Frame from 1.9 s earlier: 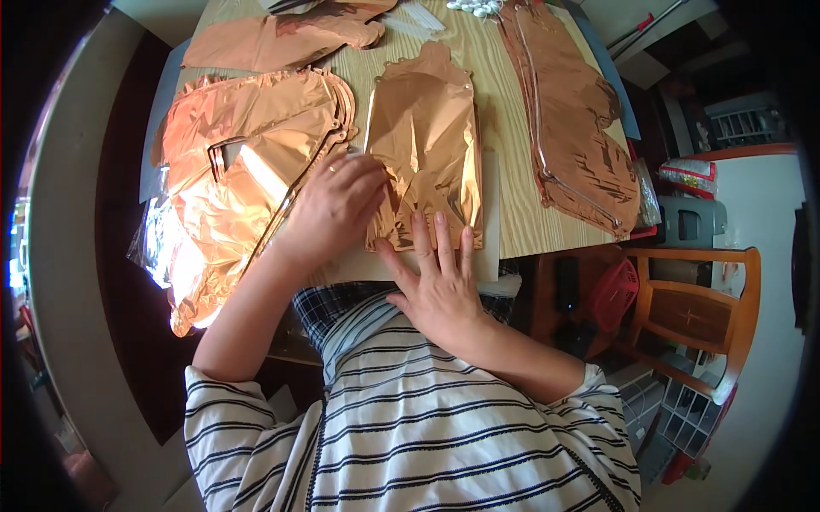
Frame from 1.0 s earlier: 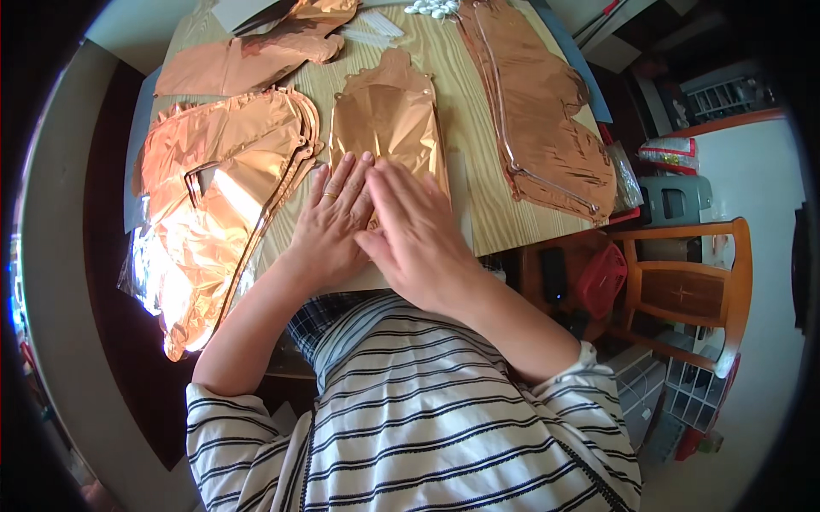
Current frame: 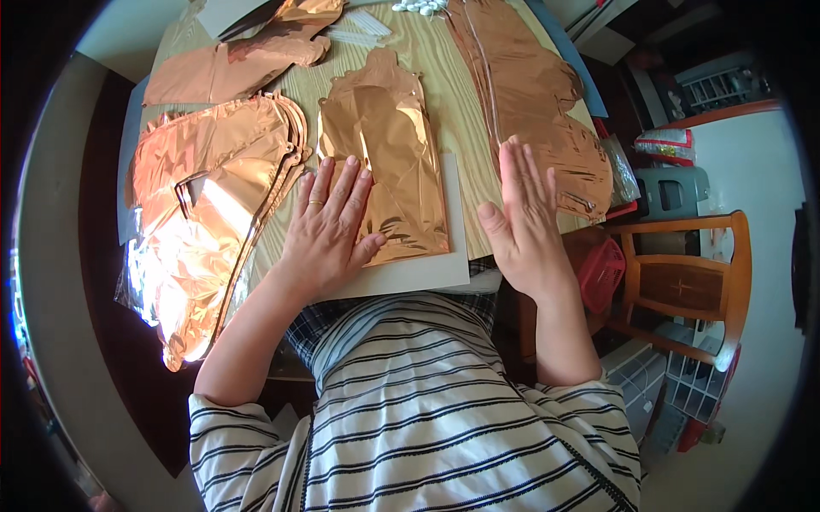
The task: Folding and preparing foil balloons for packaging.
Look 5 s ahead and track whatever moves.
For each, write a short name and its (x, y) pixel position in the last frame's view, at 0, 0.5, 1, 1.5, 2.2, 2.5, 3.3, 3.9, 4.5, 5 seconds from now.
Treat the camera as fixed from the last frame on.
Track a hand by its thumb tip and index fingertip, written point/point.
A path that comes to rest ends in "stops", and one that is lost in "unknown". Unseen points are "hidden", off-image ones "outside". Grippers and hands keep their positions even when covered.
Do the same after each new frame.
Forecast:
copper foil balloon: (383, 164) (376, 162) (374, 163) (374, 161) (375, 159) (399, 197) (412, 254) (422, 262) (425, 350) (405, 261)
grey cardboard backing card: (379, 228) (379, 228) (379, 228) (379, 228) (379, 229) (395, 269) (414, 320) (424, 337) (427, 371) (408, 285)
left hand: (377, 234)/(364, 172) (367, 233)/(357, 171) (356, 299)/(366, 257) (328, 294)/(333, 264) (367, 247)/(349, 179) (387, 294)/(367, 222) (360, 272)/(332, 207) (354, 281)/(343, 235) (347, 337)/(339, 319) (339, 227)/(323, 235)
right hand: (473, 204)/(503, 140) (369, 239)/(388, 172) (372, 242)/(387, 170) unknown

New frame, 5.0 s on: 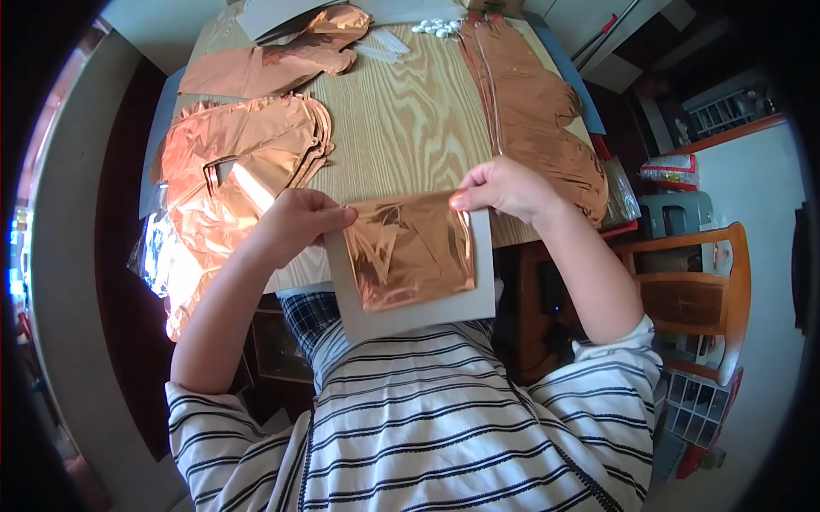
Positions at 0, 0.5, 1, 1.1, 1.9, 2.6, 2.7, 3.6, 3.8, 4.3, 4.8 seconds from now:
copper foil balloon: (410, 250) (411, 234) (409, 231) (408, 230) (400, 229) (400, 217) stops
grey cardboard backing card: (411, 268) (408, 250) (407, 248) (406, 247) (405, 243) (401, 235) (400, 235) (402, 233) (405, 234) (410, 236) (573, 142)
left hand: (353, 213)/(337, 222) (411, 254)/(406, 191) (409, 255)/(406, 190) (407, 250)/(403, 190) (380, 189)/(367, 183) (402, 250)/(382, 186) (401, 249)/(383, 187) (396, 247)/(383, 186) unknown
right hand: (450, 206)/(456, 204) (448, 189)/(456, 183) (462, 263)/(460, 275) (458, 264)/(457, 272) (458, 257)/(466, 260) (474, 239)/(498, 219) (430, 227)/(451, 181) (462, 224)/(483, 198) (484, 257)/(497, 258) (479, 258)/(467, 253) (628, 192)/(619, 180)

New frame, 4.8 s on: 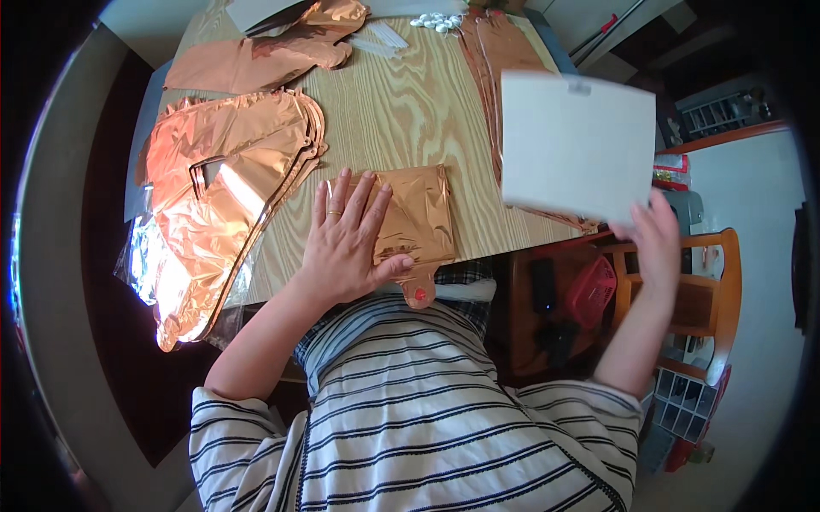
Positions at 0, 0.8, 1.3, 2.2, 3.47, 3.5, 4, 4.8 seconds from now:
grey cardboard backing card: (577, 147) (390, 218) (381, 222) (405, 231) (402, 223) stops
left hand: (410, 261)/(384, 186) (410, 276)/(379, 185) (403, 262)/(368, 184) (366, 203)/(357, 169) (367, 269)/(376, 235) (365, 264)/(374, 230) (366, 246)/(368, 217) (365, 242)/(369, 215)
right hand: (630, 201)/(621, 188) (467, 212)/(483, 209) (383, 201)/(375, 176) (410, 221)/(401, 182) (408, 213)/(399, 169) (408, 214)/(399, 169) (425, 121)/(419, 113) (473, 161)/(481, 162)

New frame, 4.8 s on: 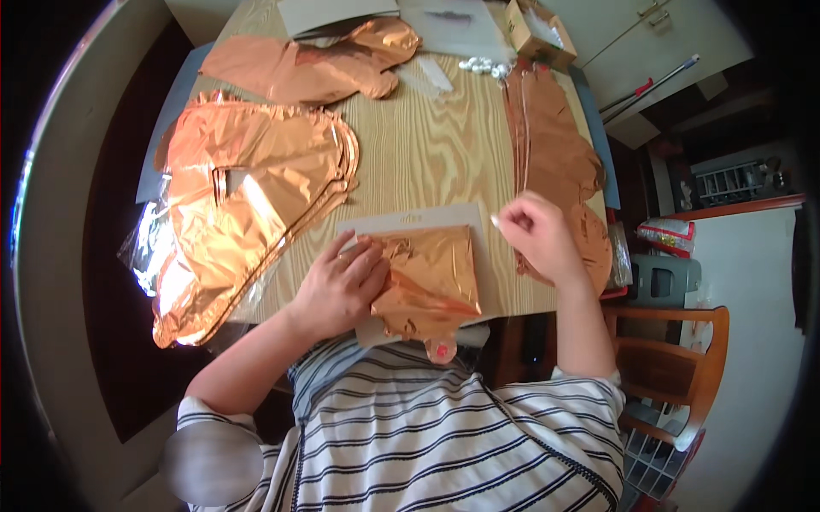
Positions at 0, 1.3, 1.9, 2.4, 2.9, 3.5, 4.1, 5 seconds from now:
left hand: (378, 285)/(386, 260) (381, 280)/(411, 257) (380, 299)/(412, 257) (421, 306)/(412, 231) (362, 255)/(380, 214) (359, 246)/(372, 214) (359, 243)/(361, 241) (358, 238)/(358, 246)
right hand: (495, 226)/(502, 228) (450, 260)/(475, 245) (426, 282)/(434, 231) (424, 266)/(426, 216) (426, 270)/(424, 223) unknown

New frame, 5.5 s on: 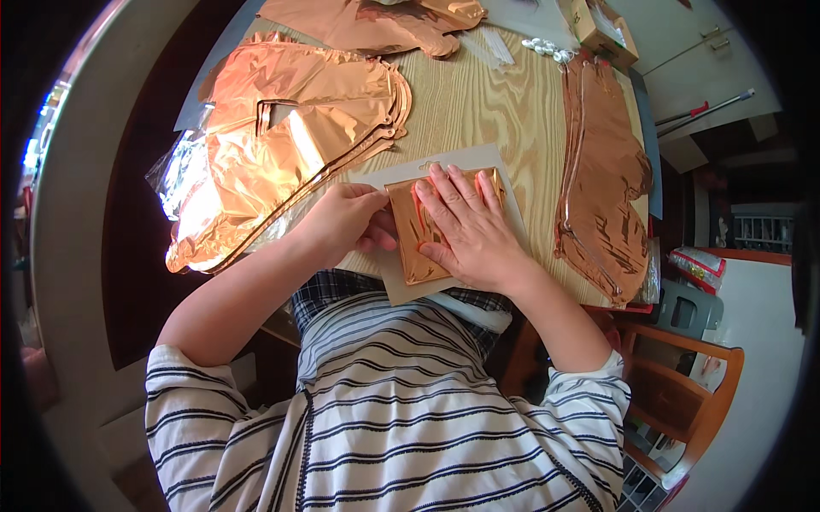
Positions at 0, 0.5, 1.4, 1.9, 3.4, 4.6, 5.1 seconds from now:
copper foil balloon: (443, 224) (441, 224) (423, 226) (441, 217) stops
left hand: (388, 196)/(394, 207) (388, 229)/(384, 238) (412, 259)/(396, 188) (459, 246)/(441, 171) (455, 242)/(428, 170) (455, 239)/(430, 168) unknown
right hand: (423, 247)/(421, 182) (417, 251)/(415, 185) (419, 241)/(421, 175) (436, 231)/(449, 174) (507, 180)/(505, 174) (518, 187)/(520, 184) (506, 181)/(501, 177)

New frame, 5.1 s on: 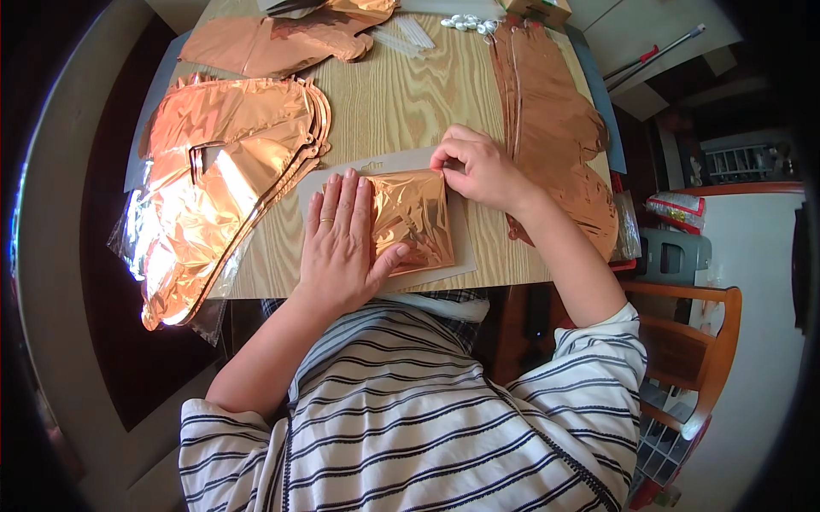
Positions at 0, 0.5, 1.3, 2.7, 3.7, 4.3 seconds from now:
right hand: (445, 172)/(439, 168) (439, 172)/(440, 168) (443, 179)/(440, 153) (442, 167)/(444, 169) (437, 212)/(451, 152) (395, 226)/(407, 162)

